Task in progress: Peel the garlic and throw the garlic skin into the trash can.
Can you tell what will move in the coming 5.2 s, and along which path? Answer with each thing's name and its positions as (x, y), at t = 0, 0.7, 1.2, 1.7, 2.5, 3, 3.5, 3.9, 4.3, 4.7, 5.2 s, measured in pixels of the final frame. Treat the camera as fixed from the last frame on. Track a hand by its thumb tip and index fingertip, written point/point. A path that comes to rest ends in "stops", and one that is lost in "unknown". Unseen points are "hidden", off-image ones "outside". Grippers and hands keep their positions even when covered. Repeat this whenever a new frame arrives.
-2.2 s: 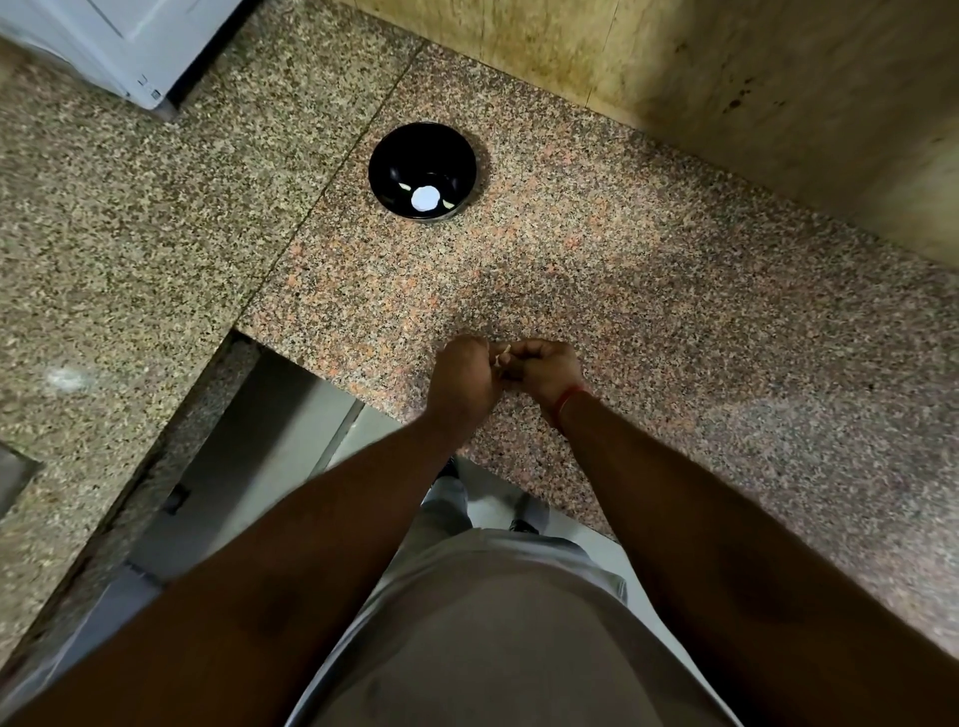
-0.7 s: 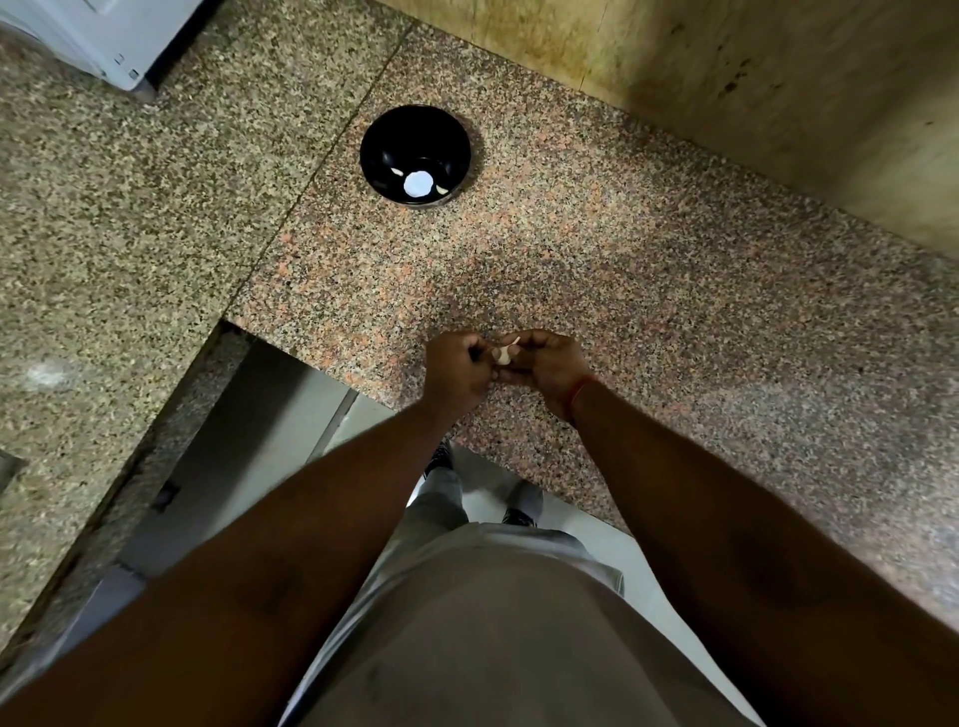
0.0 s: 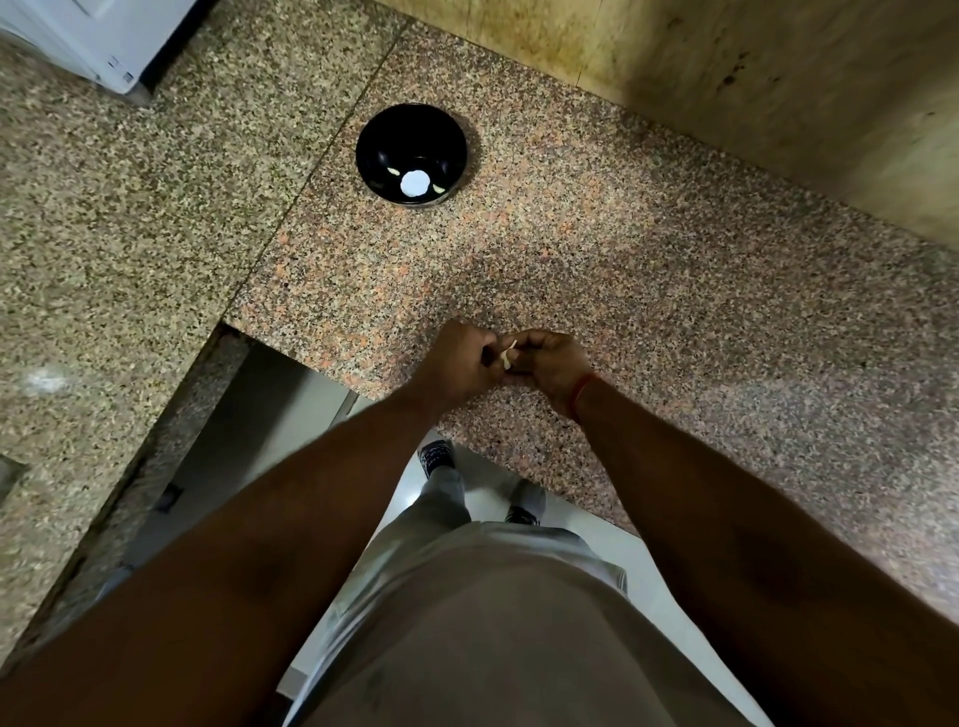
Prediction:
small white garlic bulb: (508, 358) (504, 351) (521, 330) (523, 343) stops
single garlic clove: hidden hidden (488, 352) (508, 375) (510, 413) (512, 414) (513, 414) (516, 406) (519, 396) (520, 392) (523, 381)
left hand: (505, 367)/(494, 369) (492, 348)/(492, 345) (483, 355)/(488, 350) (496, 391)/(498, 383) (497, 415)/(496, 422) (500, 418)/(494, 422) (500, 416)/(495, 419) (506, 410)/(504, 420) (518, 407)/(515, 404) (516, 390)/(511, 394) (515, 384)/(513, 387)
right hand: (510, 362)/(505, 354) (510, 351)/(511, 345) (531, 331)/(533, 314) (525, 384)/(514, 375) (532, 412)/(525, 417) (537, 410)/(532, 420) (532, 407)/(531, 418) (534, 404)/(526, 410) (528, 397)/(530, 404) (526, 392)/(527, 393) (532, 385)/(531, 381)

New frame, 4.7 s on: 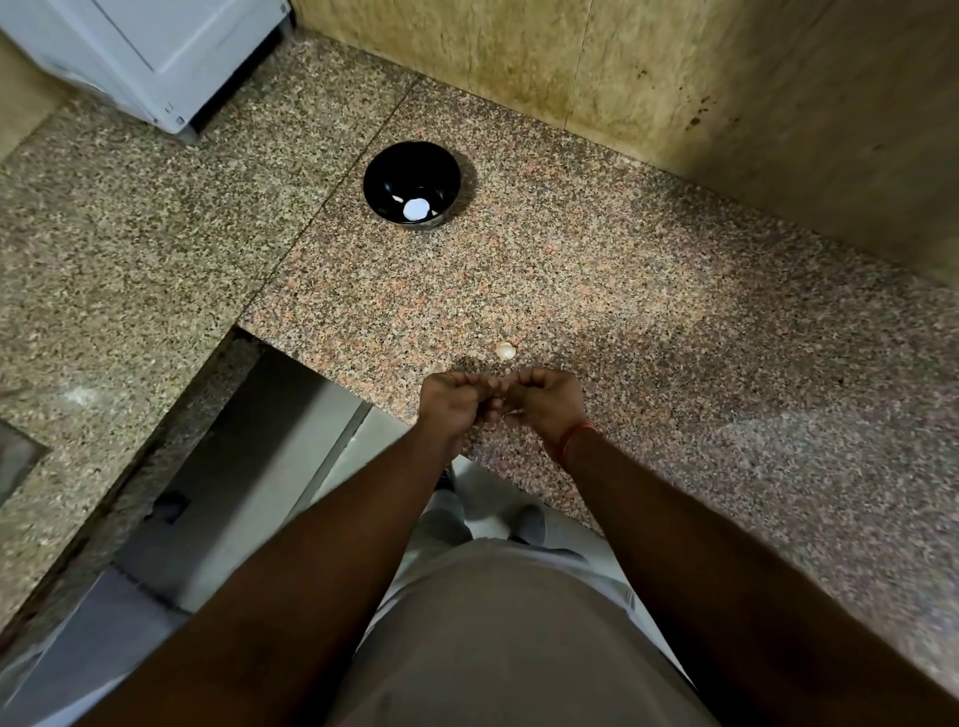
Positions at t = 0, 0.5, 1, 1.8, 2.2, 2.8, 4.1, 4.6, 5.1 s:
single garlic clove: (499, 393) (502, 381) (501, 371) (496, 378) (495, 373) (493, 366) (499, 383) stops
left hand: (495, 390)/(491, 394) (495, 386)/(493, 388) (493, 380)/(494, 382) (487, 385)/(486, 390) (486, 380)/(486, 388) (483, 372)/(487, 382) (491, 392)/(491, 393) (491, 389)/(489, 396) (497, 396)/(491, 399)
right hand: (504, 393)/(506, 394) (509, 385)/(509, 381) (509, 378)/(508, 370) (508, 386)/(501, 378) (508, 383)/(499, 376) (501, 378)/(498, 359) (509, 394)/(506, 384) stops

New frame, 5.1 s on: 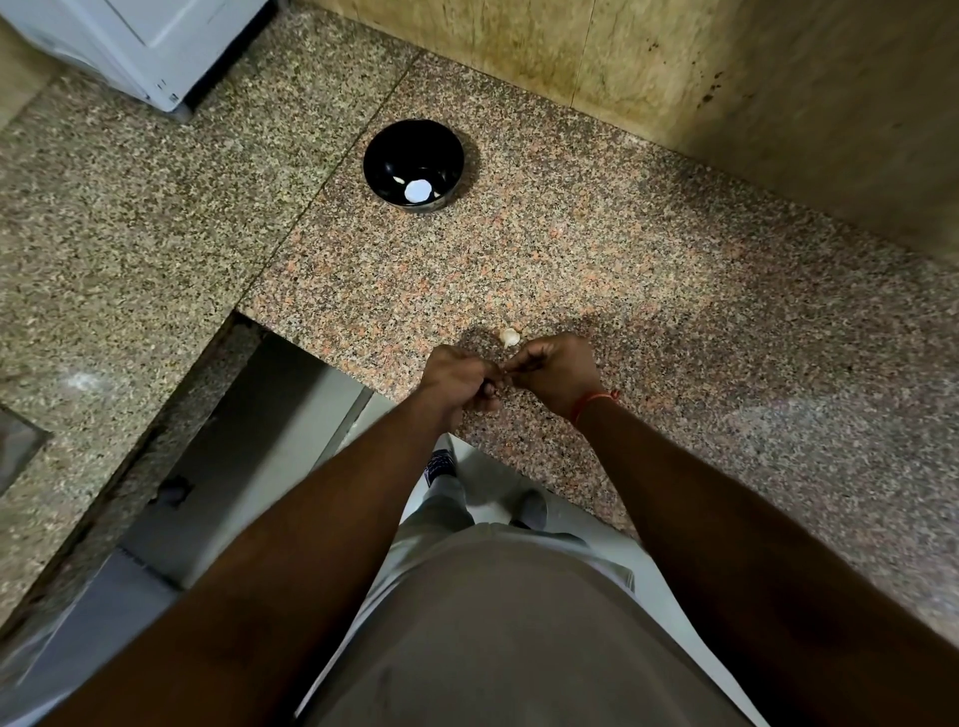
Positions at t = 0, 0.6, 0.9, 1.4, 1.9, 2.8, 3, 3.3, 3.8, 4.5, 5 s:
single garlic clove: (501, 370) (502, 371) (503, 368) (504, 354) (515, 357) (504, 368) (503, 368) (502, 364) (504, 367) (518, 364) (523, 367)
left hand: (501, 383)/(495, 386) (500, 380)/(493, 385) (502, 377)/(499, 383) (496, 363)/(498, 371) (484, 360)/(488, 370) (494, 367)/(493, 380) (491, 371)/(490, 379) (491, 372)/(489, 373) (497, 374)/(497, 379) (478, 375)/(486, 388) (494, 371)/(499, 380)
right hand: (512, 380)/(513, 371) (517, 379)/(512, 373) (516, 377)/(511, 374) (509, 371)/(511, 358) (519, 370)/(519, 357) (509, 377)/(508, 366) (509, 375)/(509, 369) (507, 373)/(505, 362) (509, 376)/(509, 363) (529, 365)/(523, 360) (527, 366)/(526, 365)

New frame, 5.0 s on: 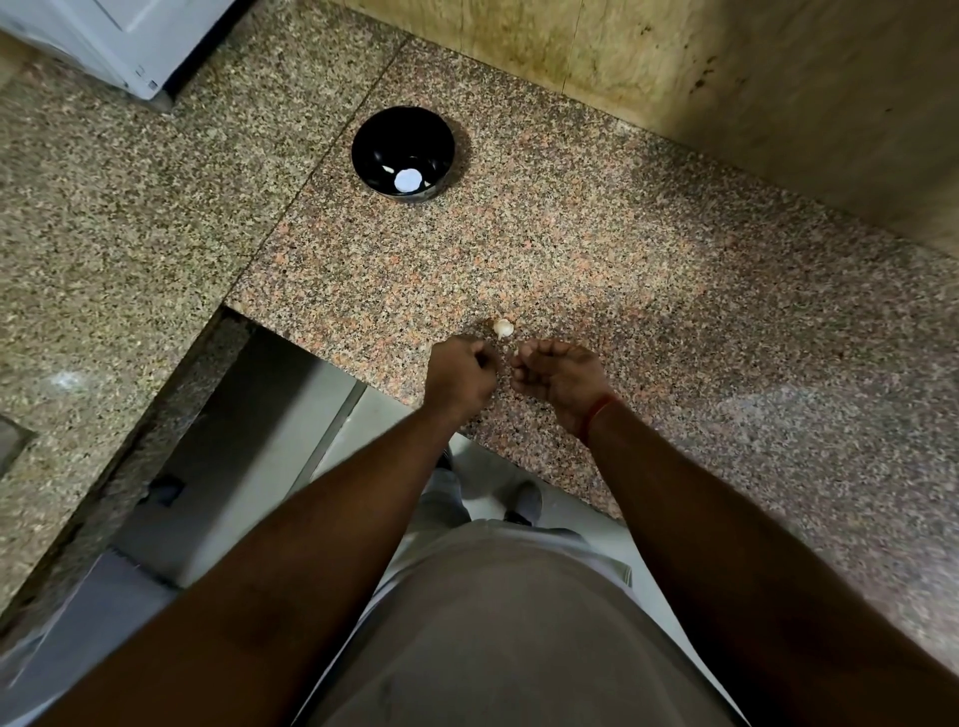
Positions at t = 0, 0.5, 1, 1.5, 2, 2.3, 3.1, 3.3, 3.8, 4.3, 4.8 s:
single garlic clove: (517, 358) (515, 362) (547, 331) hidden hidden hidden (546, 334) stops
bits of papery garlic skin: hidden hidden hidden hidden (497, 386) (505, 384) (529, 380) stops
left hand: (488, 362)/(493, 372) (505, 367)/(507, 365) (456, 376)/(475, 371) (482, 377)/(487, 373) (463, 384)/(469, 383) (462, 387)/(467, 383) (503, 387)/(498, 368) (502, 384)/(509, 377) (493, 375)/(489, 382) (496, 378)/(495, 386) (482, 386)/(486, 390)
right hand: (521, 357)/(521, 356) (524, 357)/(523, 370) (558, 345)/(553, 340) (531, 374)/(524, 368) (492, 391)/(493, 378) (512, 392)/(502, 398) (534, 384)/(536, 381) (530, 386)/(532, 381) (527, 377)/(529, 372) (531, 385)/(531, 382) (528, 389)/(528, 388)

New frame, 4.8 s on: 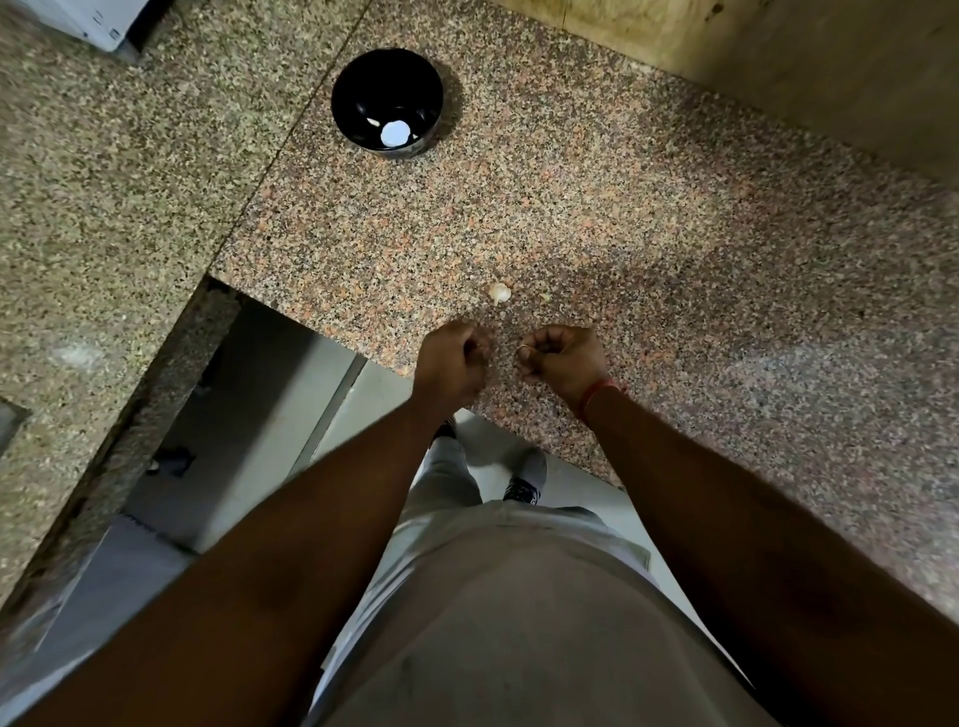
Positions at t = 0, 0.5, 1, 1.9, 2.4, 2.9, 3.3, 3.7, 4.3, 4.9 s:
bits of papery garlic skin: (526, 352) (523, 364) (503, 398) (188, 713) (195, 685) (243, 606) (247, 599) hidden hidden hidden
left hand: (478, 354)/(482, 358) (477, 365)/(484, 369) (465, 398)/(474, 398) outside (194, 695)/(191, 693) (242, 624)/(243, 617) (248, 619)/(249, 609) (236, 631)/(245, 604) (223, 641)/(224, 628) (148, 661)/(156, 633)
right hand: (527, 357)/(526, 355) (524, 368)/(522, 365) (501, 403)/(498, 400) (180, 720)/(173, 718) (199, 671)/(183, 681) (242, 606)/(235, 609) (244, 598)/(238, 605) (242, 618)/(240, 603) (234, 608)/(227, 600) (178, 612)/(167, 577)

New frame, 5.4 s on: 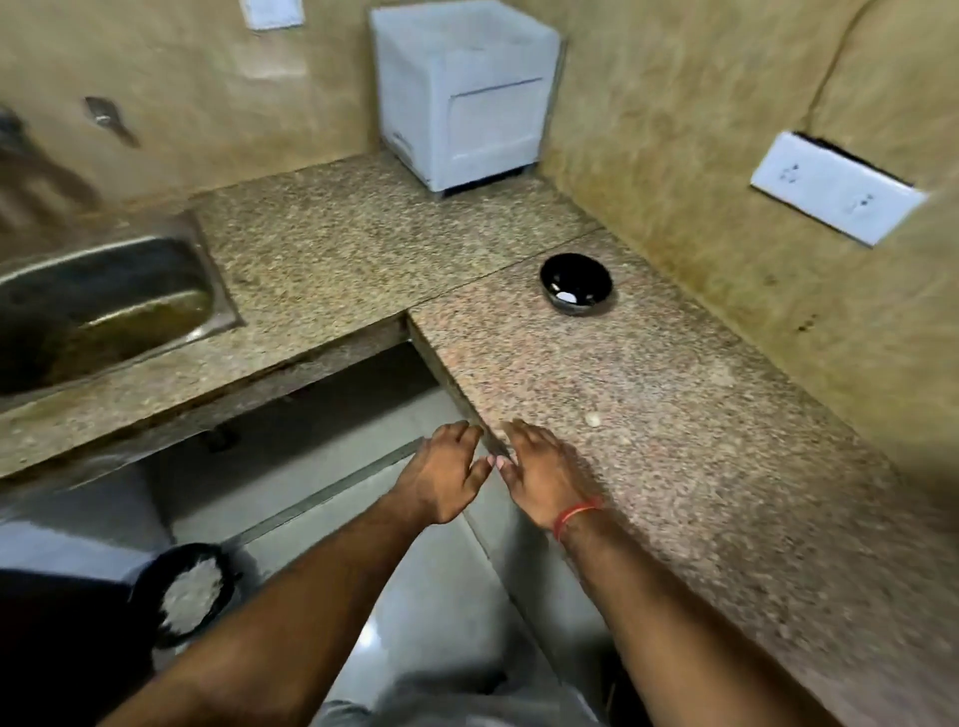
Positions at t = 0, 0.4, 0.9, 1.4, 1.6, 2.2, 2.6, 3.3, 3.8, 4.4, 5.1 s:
small white garlic bulb: (592, 420) (592, 420) (592, 420) (592, 420) (592, 420) (592, 420) (592, 420) (592, 429) (553, 370) (542, 351) (550, 351)
single garlic clove: hidden hidden (634, 435) (617, 359) (610, 331) (588, 292) hidden hidden hidden hidden hidden
left hand: (494, 454)/(482, 433) (607, 472)/(592, 444) (586, 449)/(593, 405) (591, 394)/(585, 375) (570, 378)/(569, 351) (554, 373)/(557, 347) (556, 375)/(554, 362) (545, 436)/(557, 402) (537, 366)/(540, 368) (538, 351)/(539, 341) (546, 339)/(543, 348)
right hand: (503, 456)/(510, 422) (628, 481)/(622, 445) (638, 440)/(638, 442) (634, 403)/(630, 405) (614, 324)/(614, 334) (588, 297)/(580, 291) (595, 322)/(590, 306) (596, 433)/(591, 417) (558, 365)/(553, 369) (543, 354)/(546, 344) (551, 354)/(549, 346)

